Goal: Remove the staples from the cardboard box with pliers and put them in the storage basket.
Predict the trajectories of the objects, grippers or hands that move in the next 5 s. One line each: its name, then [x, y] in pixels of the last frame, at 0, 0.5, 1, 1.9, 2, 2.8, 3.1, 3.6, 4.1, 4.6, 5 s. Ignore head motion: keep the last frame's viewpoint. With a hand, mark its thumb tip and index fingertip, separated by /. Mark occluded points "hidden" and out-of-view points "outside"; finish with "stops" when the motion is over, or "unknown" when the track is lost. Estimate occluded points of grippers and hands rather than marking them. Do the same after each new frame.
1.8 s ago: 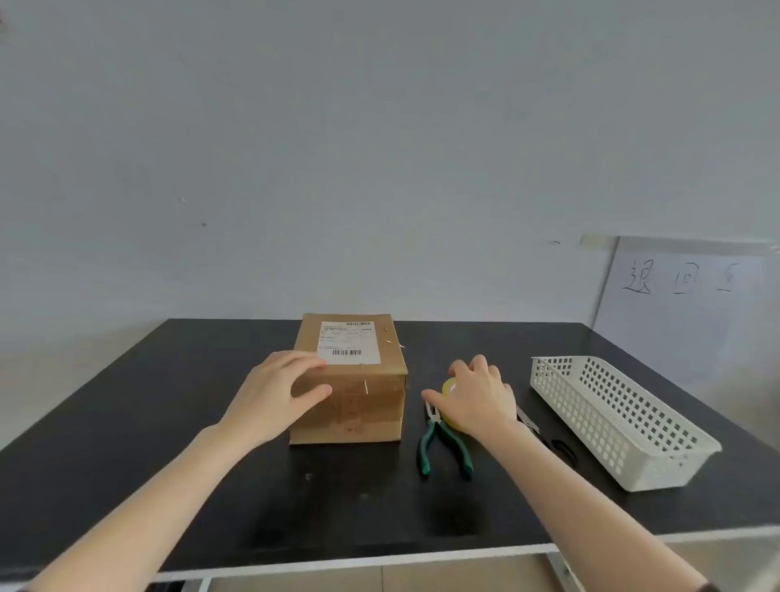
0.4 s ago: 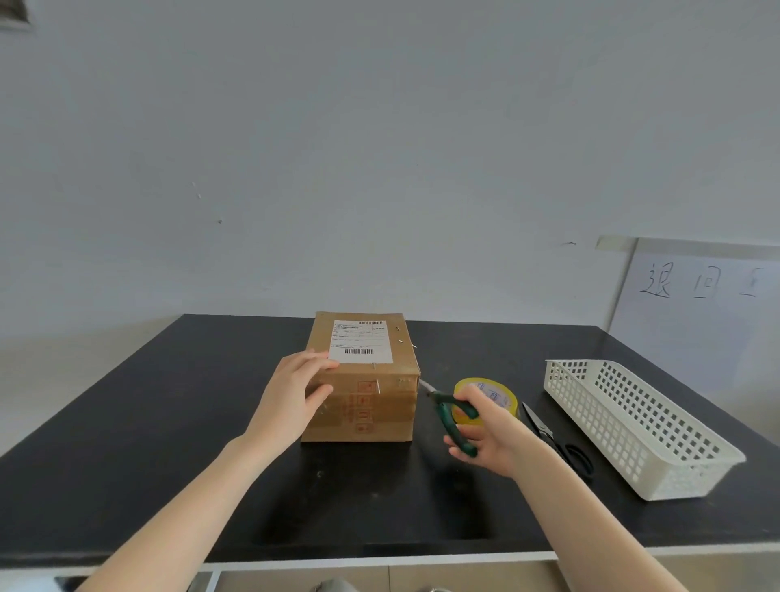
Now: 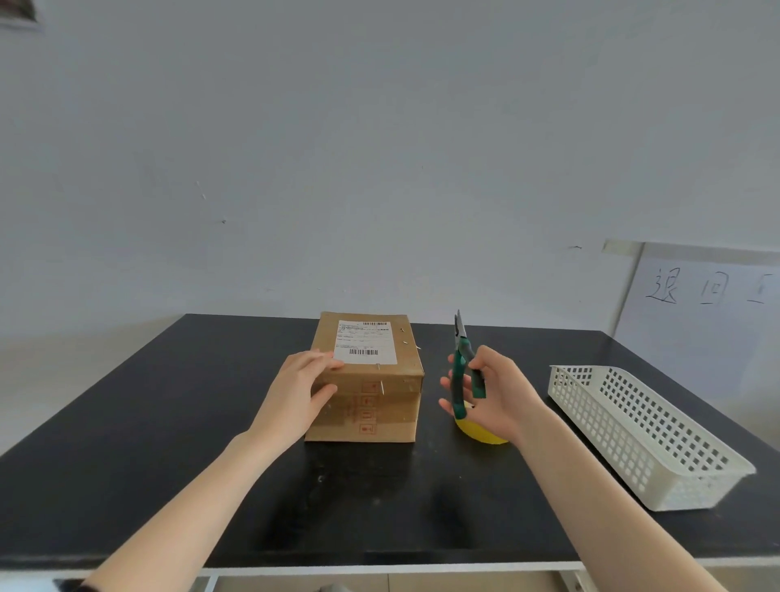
green-handled pliers: [462, 358] [446, 335] [437, 346] [426, 350] [426, 350] [423, 354] [430, 351] [426, 350] [420, 355] stops
thin metal staple: [381, 386] [381, 386] [381, 386] [381, 386] [381, 386] [381, 386] [381, 386] [381, 386] [388, 370] [388, 365] [388, 362]
left hand: [333, 384]/[340, 360] [340, 375]/[346, 352] [345, 368]/[351, 346] stops
right hand: [463, 367]/[447, 362] [436, 349]/[441, 340] [440, 364]/[440, 354] [431, 363]/[433, 360] [431, 363]/[432, 362] [428, 362]/[427, 366] [435, 363]/[432, 362] [428, 363]/[432, 358] [423, 363]/[427, 371] [421, 364]/[424, 373] [423, 364]/[435, 371]

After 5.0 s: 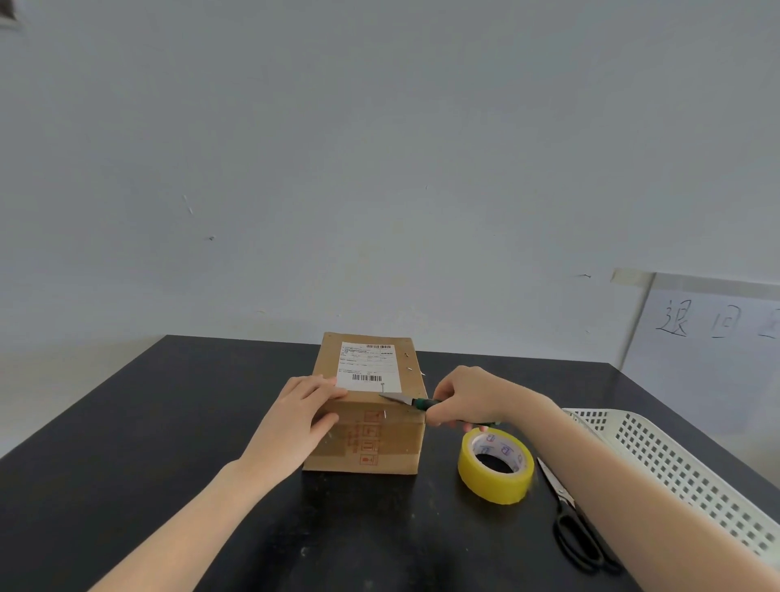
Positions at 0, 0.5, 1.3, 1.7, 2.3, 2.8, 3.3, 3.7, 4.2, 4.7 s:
green-handled pliers: [423, 404] [420, 408] [422, 406] [410, 401] [445, 375] [568, 397] [717, 473] [733, 506] [729, 504] [660, 441]
thin metal staple: [384, 400] [383, 396] [383, 389] [378, 376] [417, 339] [536, 362] [673, 435] hidden hidden hidden
left hand: [338, 411]/[346, 385] [335, 414]/[345, 386] [336, 410]/[345, 386] [336, 412]/[345, 386] [365, 394]/[365, 380] [465, 389]/[470, 377] [562, 431]/[567, 423] [590, 451]/[596, 447] [567, 446]/[573, 440] [516, 426]/[522, 413]
right hand: [426, 416]/[439, 423] [421, 417]/[426, 429] [419, 418]/[435, 417] [408, 409]/[417, 421] [443, 388]/[448, 401] [567, 410]/[576, 426] [723, 488]/[741, 510] [749, 522]/outside [739, 525]/[768, 531] [659, 456]/[669, 455]

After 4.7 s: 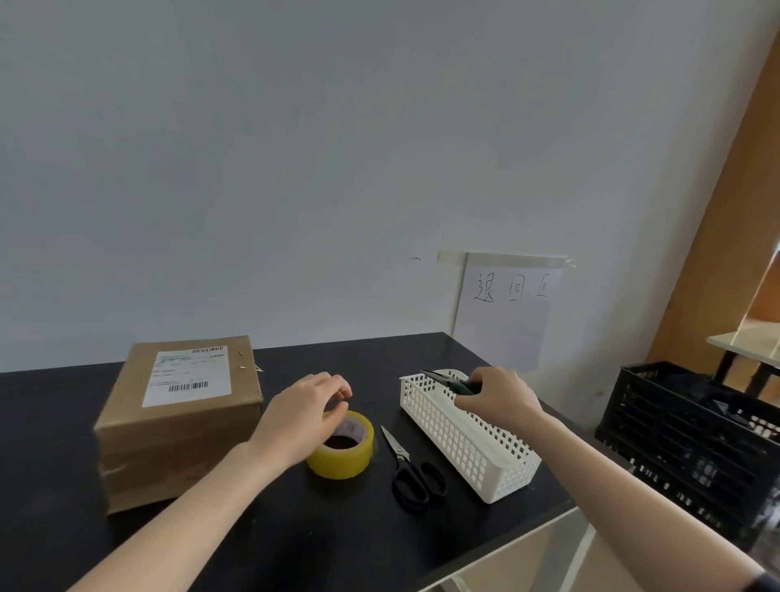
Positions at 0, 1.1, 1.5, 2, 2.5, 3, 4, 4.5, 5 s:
green-handled pliers: [461, 387] [295, 374] [283, 370] [278, 372] [269, 372] [262, 362] [334, 350] [436, 367] [491, 399]
thin metal staple: [243, 366] [243, 366] [243, 366] [243, 366] [226, 365] [217, 360] [296, 346] [402, 363] hidden
left hand: [347, 403]/[353, 389] [230, 398]/[224, 380] [223, 405]/[221, 387] [224, 406]/[220, 390] [224, 405]/[221, 389] [222, 405]/[219, 389] [271, 383]/[270, 373] [351, 389]/[352, 374] [396, 404]/[397, 396]
right hand: [460, 400]/[468, 397] [289, 385]/[299, 367] [278, 380]/[287, 360] [277, 376]/[280, 355] [275, 388]/[278, 365] [273, 383]/[277, 364] [332, 360]/[345, 367] [441, 379]/[447, 388] [499, 410]/[508, 417]

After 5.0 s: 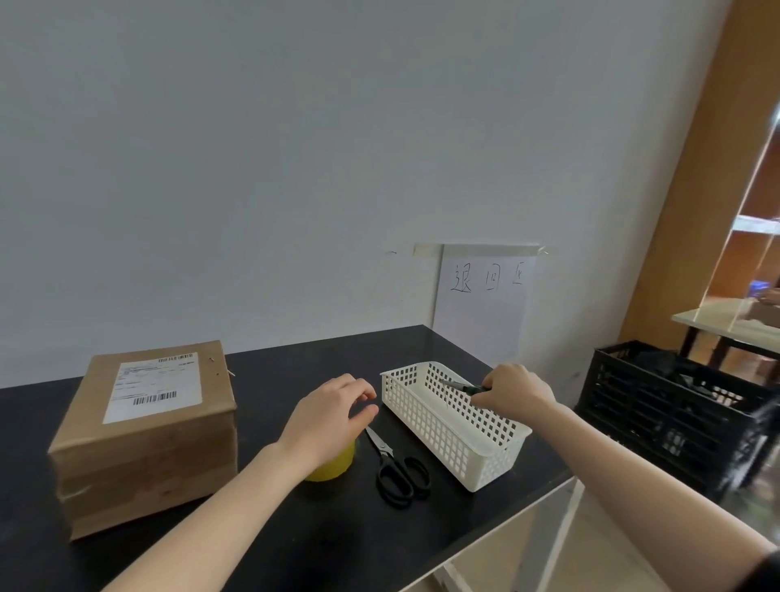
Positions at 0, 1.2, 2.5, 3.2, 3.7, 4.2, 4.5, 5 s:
green-handled pliers: [472, 389] [430, 375] [231, 387] [192, 397] [193, 406] [201, 408] [190, 410] [185, 411]
cardboard box: [149, 431] [149, 431] [99, 439] [94, 456] [82, 452] stops
left hand: [377, 401]/[378, 393] [305, 387]/[290, 369] [144, 433]/[144, 392] [17, 483]/[83, 429] [24, 465]/[62, 426] [98, 446]/[108, 409] stops
right hand: [480, 400]/[490, 405] [429, 384]/[431, 369] [222, 392]/[230, 368] [188, 407]/[188, 383] [183, 424]/[183, 400] [201, 424]/[204, 411] [190, 424]/[198, 419] [181, 421]/[205, 418]

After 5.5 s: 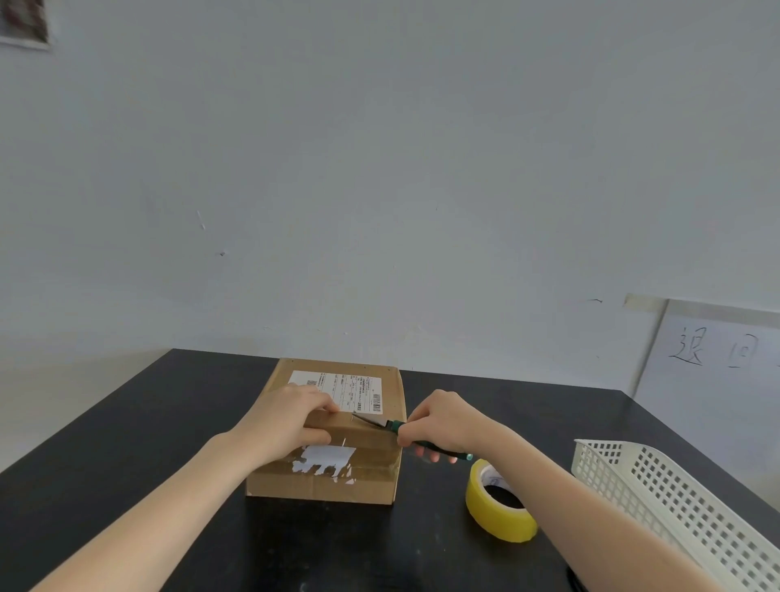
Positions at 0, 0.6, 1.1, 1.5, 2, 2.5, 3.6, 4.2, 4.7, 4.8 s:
green-handled pliers: [399, 428] [399, 431] [395, 430] [398, 430] [401, 433] [442, 418] [749, 515] outside [695, 484] [669, 470]
thin metal staple: [345, 439] [343, 440] [342, 438] [357, 416] [373, 407] [423, 390] hidden hidden hidden hidden
left hand: [336, 431]/[343, 404] [336, 431]/[343, 405] [335, 431]/[342, 405] [335, 430]/[342, 403] [335, 431]/[344, 405] [361, 403]/[357, 403] [571, 460]/[575, 460] [570, 464]/[577, 461] [486, 429]/[490, 417] [468, 421]/[469, 407]
right hand: [400, 436]/[409, 449] [395, 438]/[407, 448] [395, 439]/[407, 451] [394, 438]/[400, 452] [392, 434]/[394, 445] [434, 420]/[433, 427] [763, 535]/outside outside [691, 500]/[725, 511] [668, 488]/[695, 498]

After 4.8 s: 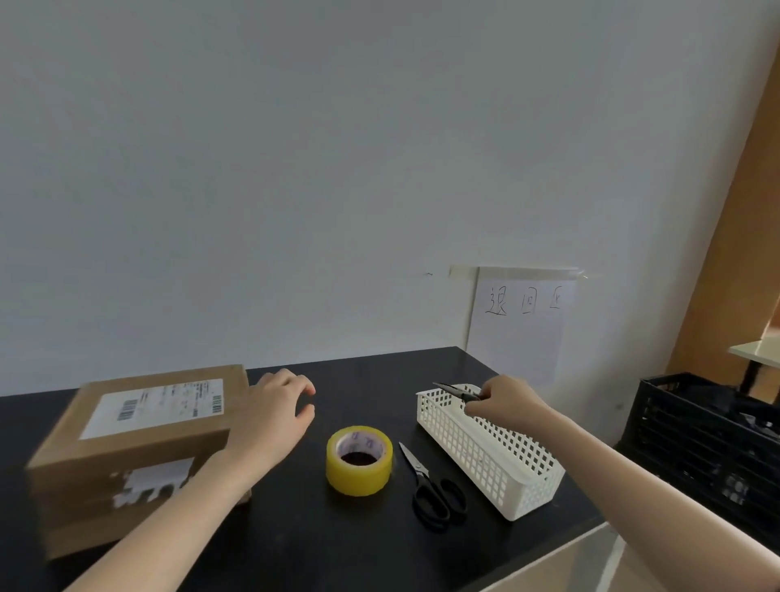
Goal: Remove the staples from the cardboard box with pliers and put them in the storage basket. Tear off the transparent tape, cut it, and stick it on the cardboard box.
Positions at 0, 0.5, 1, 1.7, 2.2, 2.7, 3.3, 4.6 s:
green-handled pliers: [469, 397] [387, 404] [316, 433] [278, 482] [274, 486] [273, 489] [290, 502] [290, 502]
left hand: [312, 400]/[313, 386] [266, 411]/[254, 391] [190, 441]/[190, 417] [180, 440]/[186, 421] [179, 440]/[188, 424] [176, 450]/[182, 435] [223, 432]/[212, 424] [377, 479]/[377, 450]
right hand: [470, 410]/[486, 412] [384, 412]/[400, 419] [309, 441]/[328, 440] [279, 487]/[298, 460] [272, 494]/[292, 473] [268, 492]/[291, 479] [326, 462]/[327, 453] [395, 458]/[397, 456]

